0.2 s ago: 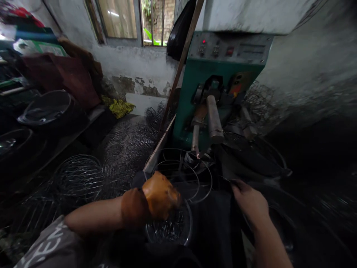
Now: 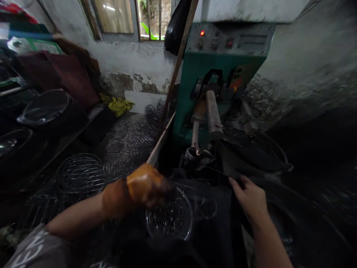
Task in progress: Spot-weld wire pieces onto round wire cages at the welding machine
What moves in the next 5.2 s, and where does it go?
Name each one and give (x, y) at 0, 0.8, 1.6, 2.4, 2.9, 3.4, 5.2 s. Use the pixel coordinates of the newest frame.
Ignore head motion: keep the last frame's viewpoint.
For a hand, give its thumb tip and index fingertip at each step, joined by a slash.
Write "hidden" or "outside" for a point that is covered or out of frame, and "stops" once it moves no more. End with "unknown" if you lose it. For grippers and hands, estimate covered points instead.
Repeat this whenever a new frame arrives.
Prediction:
round wire cage: (187, 197) (184, 167) (194, 167) (197, 163) (196, 160) (196, 159) (192, 161)
left hand: (170, 198)/(167, 195) (178, 169)/(182, 162) (188, 172)/(187, 157) unknown
right hand: (231, 178)/(230, 179) (197, 170)/(193, 171) (203, 166)/(201, 167) (206, 163)/(205, 166) (206, 157)/(204, 157) (205, 157)/(204, 158) (209, 162)/(208, 161)

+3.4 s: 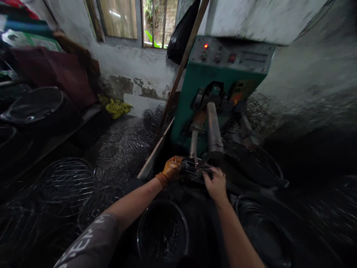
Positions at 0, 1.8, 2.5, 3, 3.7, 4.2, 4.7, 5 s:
round wire cage: (193, 170) (190, 173) (186, 169) (199, 171) (186, 171) (185, 170) (187, 170) (197, 171)
left hand: (187, 177)/(186, 168) (174, 175)/(174, 165) (174, 172)/(173, 163) (186, 177)/(187, 158) (173, 170)/(172, 162) (175, 174)/(172, 161) (177, 175)/(174, 161) (186, 176)/(188, 160)
right hand: (204, 170)/(202, 171) (208, 175)/(206, 175) (202, 168)/(201, 170) (213, 173)/(213, 173) (203, 170)/(200, 168) (202, 169)/(198, 167) (206, 170)/(203, 166) (215, 173)/(212, 168)

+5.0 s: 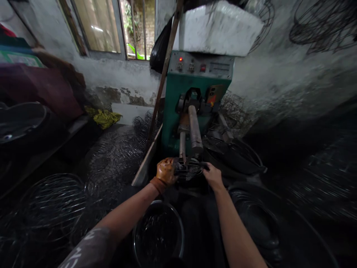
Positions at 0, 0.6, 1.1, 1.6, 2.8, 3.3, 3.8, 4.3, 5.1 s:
round wire cage: (188, 168) (176, 169) (177, 171) (189, 171) (178, 168) (189, 169) (177, 169) (186, 171) (180, 171)
left hand: (178, 175)/(178, 160) (168, 174)/(165, 161) (168, 175)/(166, 162) (177, 174)/(177, 161) (169, 172)/(166, 160) (177, 174)/(177, 162) (168, 174)/(165, 162) (171, 176)/(169, 159) (165, 168)/(166, 162)
right hand: (203, 169)/(201, 164) (190, 165)/(186, 161) (190, 165)/(186, 161) (201, 170)/(198, 165) (191, 166)/(187, 162) (202, 171)/(199, 168) (192, 166)/(187, 162) (202, 169)/(198, 161) (194, 170)/(190, 168)

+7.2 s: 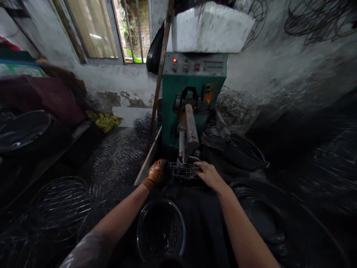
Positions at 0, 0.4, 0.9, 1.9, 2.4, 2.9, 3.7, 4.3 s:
round wire cage: (182, 170) (179, 171) (180, 168) (184, 167) (189, 167) (186, 181) (185, 176) (182, 166)
left hand: (165, 168)/(167, 163) (164, 170)/(166, 163) (166, 168)/(167, 163) (169, 173)/(166, 157) (176, 172)/(176, 158) (173, 191)/(175, 171) unknown
right hand: (196, 170)/(190, 166) (195, 173)/(187, 171) (194, 168)/(187, 166) (209, 164)/(206, 157) (205, 172)/(199, 166) (201, 179)/(198, 182) (195, 172)/(192, 174) (192, 159)/(190, 161)

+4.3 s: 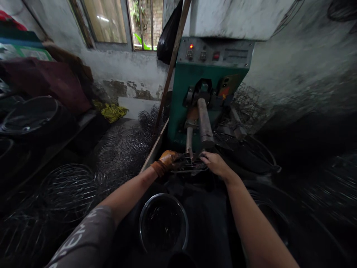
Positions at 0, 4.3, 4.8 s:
round wire cage: (189, 164) hidden (174, 155)
right hand: (200, 158)/(197, 160) (167, 233)/(161, 227) (159, 265)/(161, 260)

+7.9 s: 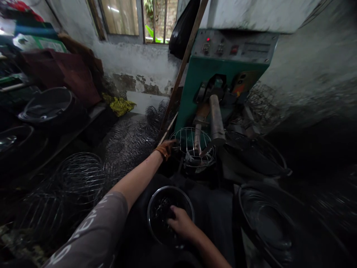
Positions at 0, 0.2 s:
right hand: (169, 222)/(166, 217) (193, 177)/(196, 179)

